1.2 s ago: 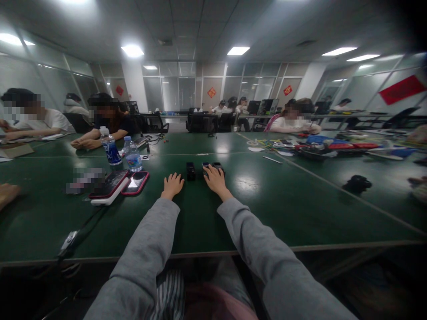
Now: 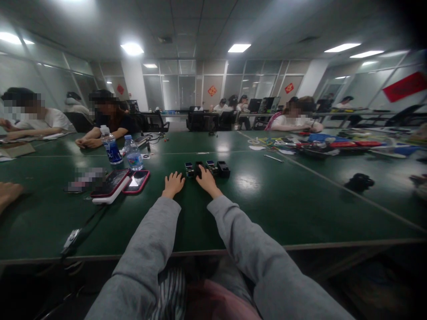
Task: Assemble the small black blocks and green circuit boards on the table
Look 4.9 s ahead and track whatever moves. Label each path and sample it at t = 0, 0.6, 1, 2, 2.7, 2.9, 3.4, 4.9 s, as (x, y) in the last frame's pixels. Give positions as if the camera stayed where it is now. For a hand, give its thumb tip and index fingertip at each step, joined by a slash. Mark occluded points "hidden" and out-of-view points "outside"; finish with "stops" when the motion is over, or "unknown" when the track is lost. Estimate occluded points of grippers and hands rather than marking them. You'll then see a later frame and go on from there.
right hand: (199, 176)/(201, 165) (198, 176)/(199, 166) (198, 175)/(198, 166) (198, 176)/(198, 166) (198, 176)/(197, 164) (199, 175)/(196, 166) (209, 171)/(210, 165) (212, 172)/(210, 167)

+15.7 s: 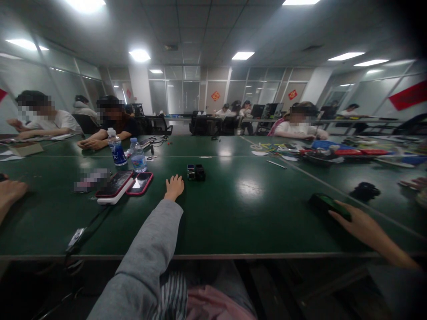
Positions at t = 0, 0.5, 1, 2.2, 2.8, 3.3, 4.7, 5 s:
black plastic housing block: (295, 207) (253, 199) (189, 203) stops
black plastic housing block: (200, 172) (200, 172) (200, 172) (201, 173) (208, 173) (209, 176) (314, 206) (323, 212)
green circuit board with components: (303, 197) (257, 192) (190, 193) stops
left hand: (183, 180)/(182, 177) (183, 181)/(182, 177) (182, 181)/(182, 177) (183, 180)/(183, 177) (183, 180)/(183, 177) (183, 181)/(182, 177) (184, 181)/(189, 174) (184, 181)/(190, 172)

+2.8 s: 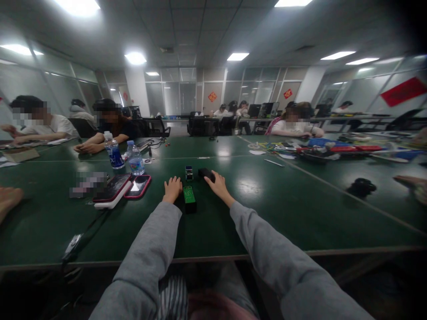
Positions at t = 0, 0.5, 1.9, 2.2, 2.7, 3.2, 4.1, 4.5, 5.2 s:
black plastic housing block: (190, 205) (190, 205) (190, 205) (190, 205) (190, 205) (190, 205) (191, 192) (189, 189) (184, 179)
black plastic housing block: (206, 174) (207, 176) (311, 203) (320, 209) (349, 219) stops
green circuit board with components: (189, 195) (189, 195) (189, 195) (189, 195) (189, 195) (189, 195) (190, 184) (188, 181) (184, 172)
green circuit board with components: (189, 172) (189, 172) (189, 172) (190, 173) (191, 172) (195, 177) (206, 179) (210, 179) (212, 179)
left hand: (181, 182)/(181, 179) (181, 182)/(180, 178) (182, 183)/(187, 175) (182, 183)/(187, 174) (183, 183)/(190, 175) (189, 180)/(191, 173) (191, 181)/(189, 176) (191, 193)/(186, 171) (187, 182)/(186, 173)
right hand: (208, 178)/(211, 172) (214, 174)/(213, 175) (304, 198)/(319, 183) (307, 210)/(309, 196) (269, 186)/(269, 174) (198, 186)/(196, 177) (205, 188)/(205, 180) (214, 179)/(213, 176) (215, 177)/(215, 176)

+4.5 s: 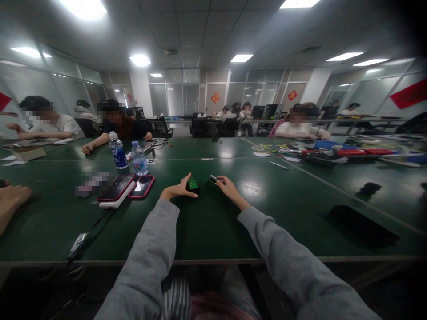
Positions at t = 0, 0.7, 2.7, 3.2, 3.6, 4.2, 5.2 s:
black plastic housing block: (193, 190) (188, 180) (188, 180) (188, 179) (188, 180) (194, 180) (198, 180)
black plastic housing block: (361, 225) (361, 225) (361, 225) (343, 222) (257, 198) (212, 180) (208, 180)
green circuit board with components: (192, 182) (188, 174) (188, 174) (188, 173) (189, 174) (194, 174) (199, 173)
green circuit board with components: (213, 180) (216, 181) (365, 215) (347, 214) (260, 191) (213, 175) (207, 174)
left hand: (195, 195)/(190, 173) (191, 184)/(190, 174) (191, 184)/(190, 175) (190, 183)/(190, 175) (191, 184)/(190, 175) (197, 184)/(196, 176) (199, 187)/(196, 172)
right hand: (218, 181)/(217, 177) (219, 179)/(218, 178) (358, 223)/(362, 206) (349, 225)/(345, 207) (263, 200)/(260, 187) (214, 183)/(218, 175) (204, 184)/(211, 170)

